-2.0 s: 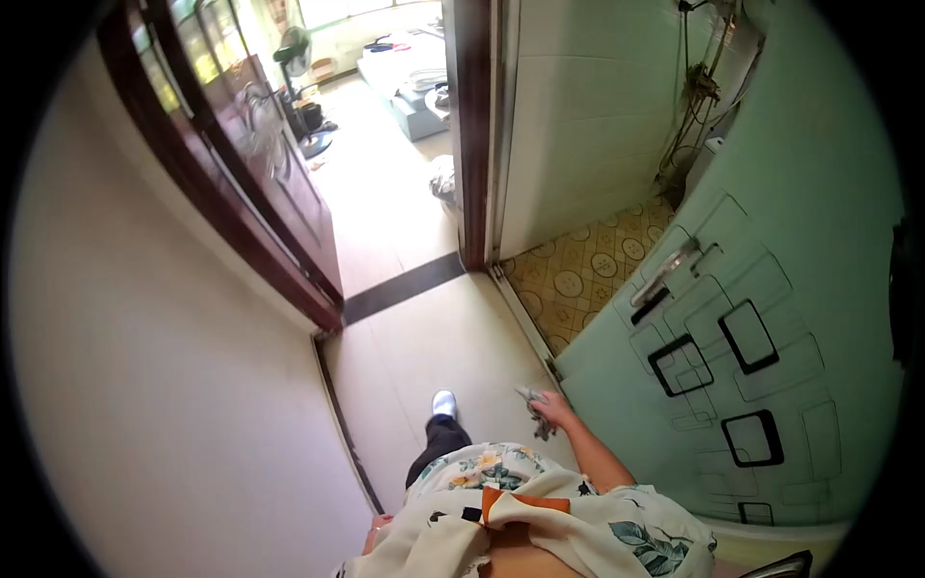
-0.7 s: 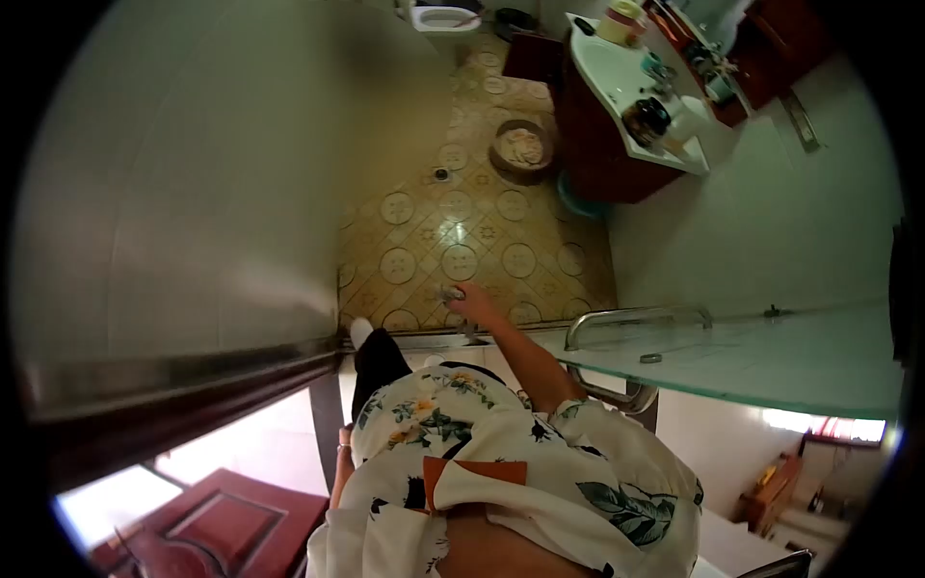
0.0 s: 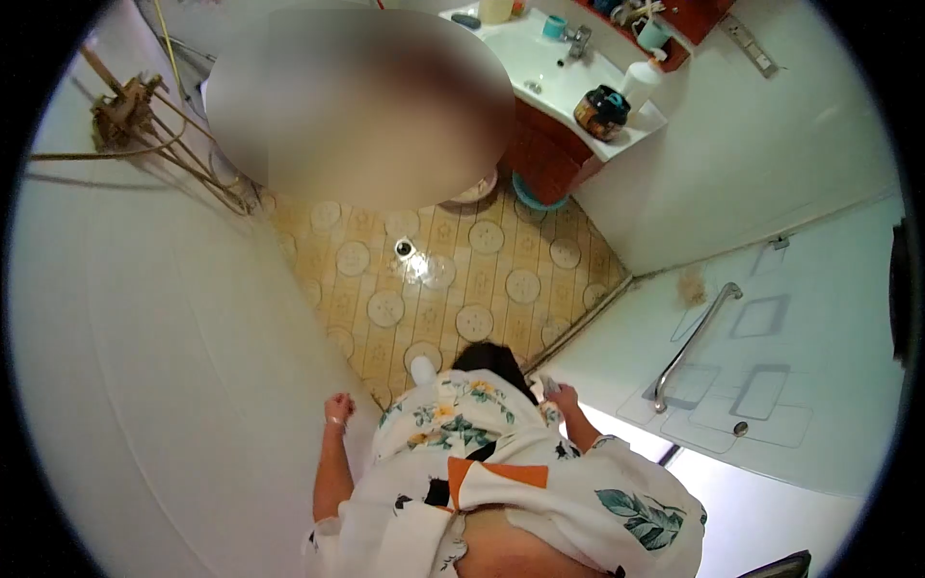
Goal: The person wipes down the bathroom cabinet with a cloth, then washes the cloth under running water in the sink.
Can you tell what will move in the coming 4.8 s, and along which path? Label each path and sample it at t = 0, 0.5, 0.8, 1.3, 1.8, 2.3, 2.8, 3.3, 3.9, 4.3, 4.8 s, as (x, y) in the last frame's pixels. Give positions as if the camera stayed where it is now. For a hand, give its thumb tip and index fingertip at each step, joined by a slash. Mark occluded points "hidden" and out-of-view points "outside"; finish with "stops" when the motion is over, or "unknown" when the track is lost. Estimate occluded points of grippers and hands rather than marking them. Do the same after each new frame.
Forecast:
grey cloth with green patch: (549, 387) (506, 302) (504, 192) (528, 70) (522, 89) (515, 92) (425, 72) (430, 56) stops
red-brown wooden cabinet door: (422, 79) (422, 79) (422, 79) (422, 79) (414, 81) (421, 82) (437, 86) (426, 91) (429, 97) (433, 102) (425, 92)
left hand: (349, 395)/(352, 399) (338, 306)/(339, 311) (337, 252)/(338, 261) (387, 122)/(383, 130) (396, 77)/(392, 75) (402, 80)/(401, 78) (425, 92)/(424, 84) (412, 89)/(412, 77) (414, 95)/(415, 81) (415, 97)/(415, 90) (409, 88)/(410, 81)
right hand: (543, 393)/(551, 388) (509, 308)/(509, 294) (509, 194)/(507, 186) (536, 85)/(543, 82) (537, 92)/(547, 96) (511, 91)/(523, 90) (425, 75)/(429, 70) (433, 53)/(436, 52) (430, 57)/(434, 51) (433, 59)/(437, 46) (439, 53)/(437, 47)

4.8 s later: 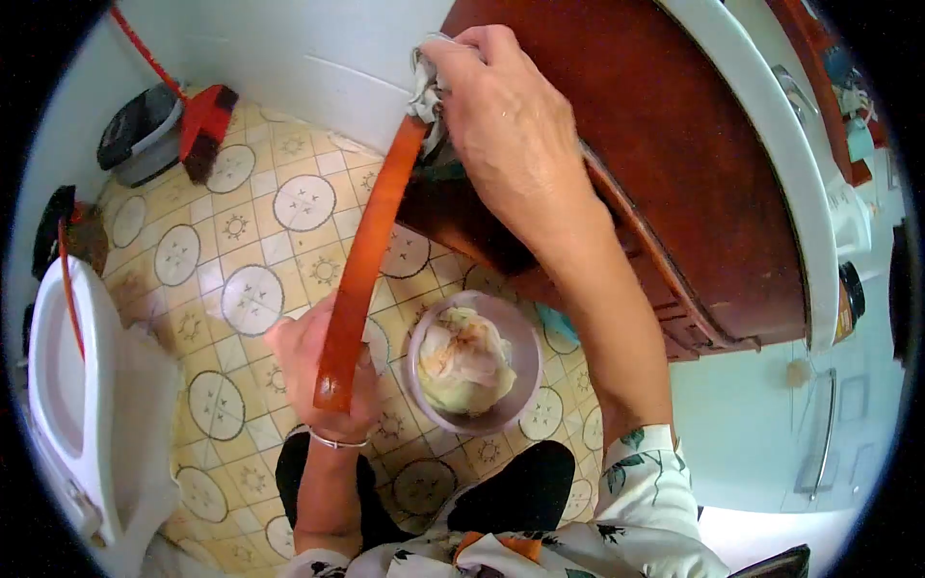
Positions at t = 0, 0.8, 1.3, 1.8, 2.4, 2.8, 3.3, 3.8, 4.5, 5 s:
grey cloth with green patch: (426, 90) (455, 37) (612, 174) (666, 284) (663, 127) (768, 340) (747, 259) (752, 250) (754, 280) (772, 328)
red-brown wooden cabinet door: (370, 263) (354, 237) (374, 223) (368, 229) (373, 231) (370, 231) (368, 235) (365, 236) (388, 239) (414, 238)
left hand: (360, 336)/(343, 301) (325, 332)/(305, 310) (302, 331)/(263, 306) (301, 343)/(267, 314) (278, 320)/(271, 318) (277, 324)/(230, 302) (272, 329)/(258, 319) (268, 326)/(262, 320) (300, 323)/(288, 316) (338, 315)/(314, 306)
right hand: (469, 94)/(452, 56) (464, 103)/(475, 78) (627, 216)/(637, 211) (672, 303)/(688, 278) (663, 191)/(673, 167) (759, 339)/(773, 336) (687, 252)/(708, 233) (698, 217)/(716, 209) (744, 311)/(759, 299) (777, 337)/(798, 330)

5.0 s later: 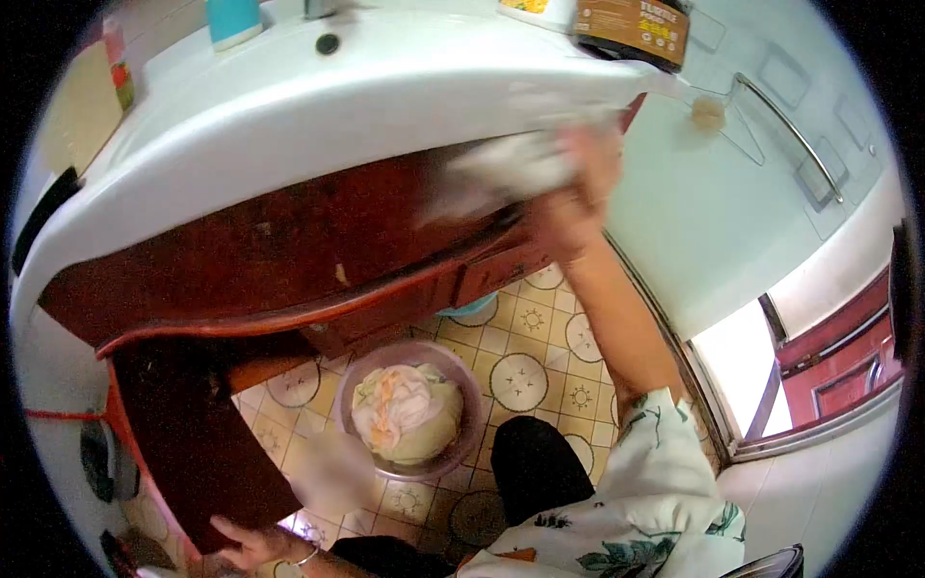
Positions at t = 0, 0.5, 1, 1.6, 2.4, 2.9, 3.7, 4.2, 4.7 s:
grey cloth with green patch: (499, 171) (450, 233) (383, 292) (239, 317) (448, 265) (604, 154) (541, 187) (612, 194) (655, 172)
red-brown wooden cabinet door: (195, 441) (202, 443) (196, 454) (200, 460) (216, 447) (218, 443) (229, 437) stops
left hand: (211, 510)/(206, 511) (229, 497)/(228, 500) (241, 500)/(213, 503) (221, 506)/(198, 512) (220, 495)/(216, 497) (220, 488)/(205, 496) (237, 473)/(218, 483) (228, 478)/(206, 491) (232, 476)/(199, 491)
right hand: (533, 163)/(545, 119) (430, 254)/(440, 236) (405, 316)/(397, 295) (184, 367)/(190, 358) (443, 298)/(448, 287) (604, 162)/(609, 160) (549, 204)/(555, 210) (639, 169)/(621, 166) (687, 159)/(667, 137)

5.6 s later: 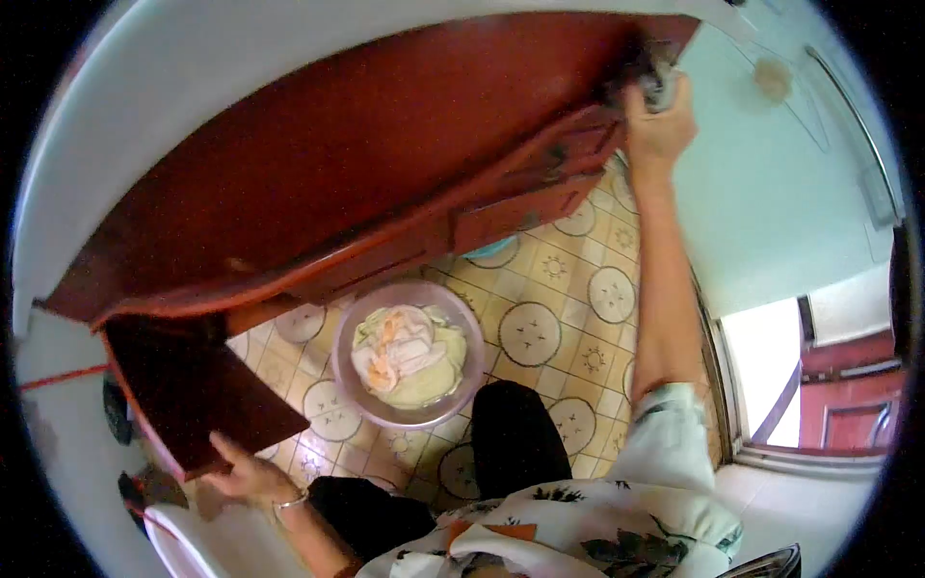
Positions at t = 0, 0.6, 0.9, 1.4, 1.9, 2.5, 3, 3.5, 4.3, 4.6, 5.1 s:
grey cloth with green patch: (653, 75) (326, 301) (150, 344) (92, 364) (183, 388) (231, 340) (194, 340) (139, 348) (104, 407) (174, 507) (163, 505)
red-brown wooden cabinet door: (199, 397) (170, 411) (156, 417) (160, 431) (153, 429) (169, 415) (173, 419) (156, 420) (168, 435) (149, 409) (128, 405)
left hand: (210, 434)/(188, 449) (227, 442)/(202, 448) (236, 443)/(211, 444) (237, 452)/(201, 458) (226, 453)/(203, 455) (233, 456)/(205, 465) (217, 463)/(201, 464) (232, 465)/(208, 463) (243, 462)/(200, 456) (237, 467)/(223, 440) (239, 453)/(203, 464)
right hand: (614, 86)/(640, 75) (359, 324)/(319, 299) (183, 363)/(148, 357) (120, 368)/(99, 361) (208, 406)/(178, 387) (265, 355)/(197, 324) (231, 349)/(206, 320) (157, 353)/(123, 336) (89, 403)/(84, 379) (182, 509)/(156, 489) (165, 508)/(151, 485)

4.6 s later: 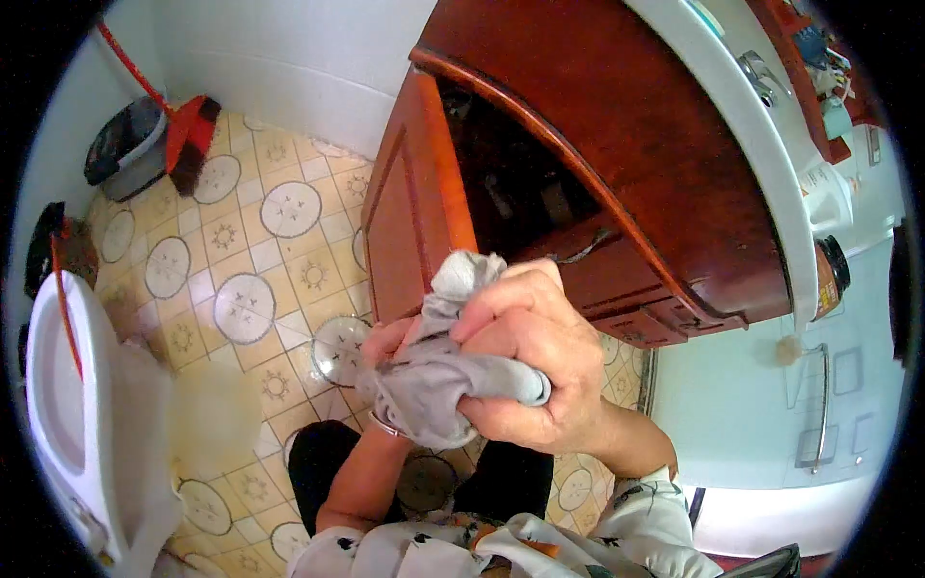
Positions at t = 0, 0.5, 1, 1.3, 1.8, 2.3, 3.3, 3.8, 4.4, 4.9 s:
grey cloth with green patch: (441, 361) (418, 346) (514, 411) (599, 291) (582, 312) (637, 412) (697, 377) (696, 350) (675, 317) (649, 306)
red-brown wooden cabinet door: (416, 202) (426, 168) (535, 225) (548, 227) (579, 269) stops
red-brown wooden cabinet door: (593, 267) (593, 267) (593, 267) (593, 267) (616, 283) (655, 357) (655, 382) (632, 359) (623, 331) (621, 316)
left hand: (455, 358)/(438, 317) (422, 342)/(397, 323) (525, 309)/(529, 277) (525, 290)/(536, 264) (517, 340)/(536, 311) (645, 415)/(666, 369) (640, 413)/(658, 393) (623, 383)/(638, 361) (609, 366)/(601, 317) (604, 350)/(604, 306)
right hand: (457, 373)/(459, 315) (415, 353)/(438, 300) (518, 430)/(531, 407) (603, 301)/(606, 297) (581, 317)/(596, 307) (620, 413)/(634, 390) (694, 393)/(694, 387) (684, 370)/(696, 353) (650, 337)/(659, 335) (624, 332)/(640, 329)

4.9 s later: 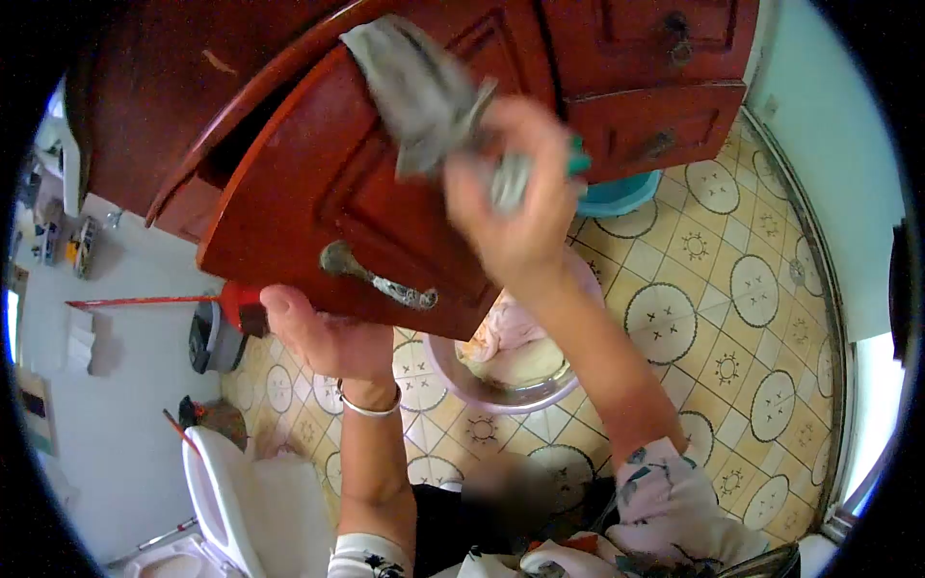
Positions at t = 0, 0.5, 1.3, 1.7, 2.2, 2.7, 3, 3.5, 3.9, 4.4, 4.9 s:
grey cloth with green patch: (426, 104) (274, 165) (356, 260) (496, 282) (465, 270) (377, 270) (447, 295) (462, 301) (405, 258) (476, 185) (539, 226)
red-brown wooden cabinet door: (369, 181) (332, 219) (357, 171) (347, 203) (333, 210) (298, 229) (321, 222) (352, 202) (349, 202) (370, 182) (386, 169)
left hand: (262, 292)/(271, 224) (246, 255)/(266, 198) (267, 242)/(294, 202) (329, 231)/(311, 196) (371, 264)/(315, 188) (277, 302)/(314, 194) (314, 288)/(318, 198) (339, 254)/(330, 226) (285, 272)/(305, 236) (277, 242)/(299, 197) (281, 250)/(307, 209)
right hand: (448, 181)/(476, 145) (326, 199)/(328, 150) (382, 290)/(364, 280) (504, 283)/(501, 264) (468, 234)/(469, 210) (368, 284)/(380, 252) (453, 292)/(453, 246) (477, 272)/(448, 267) (402, 283)/(399, 252) (464, 211)/(496, 146) (532, 242)/(544, 214)

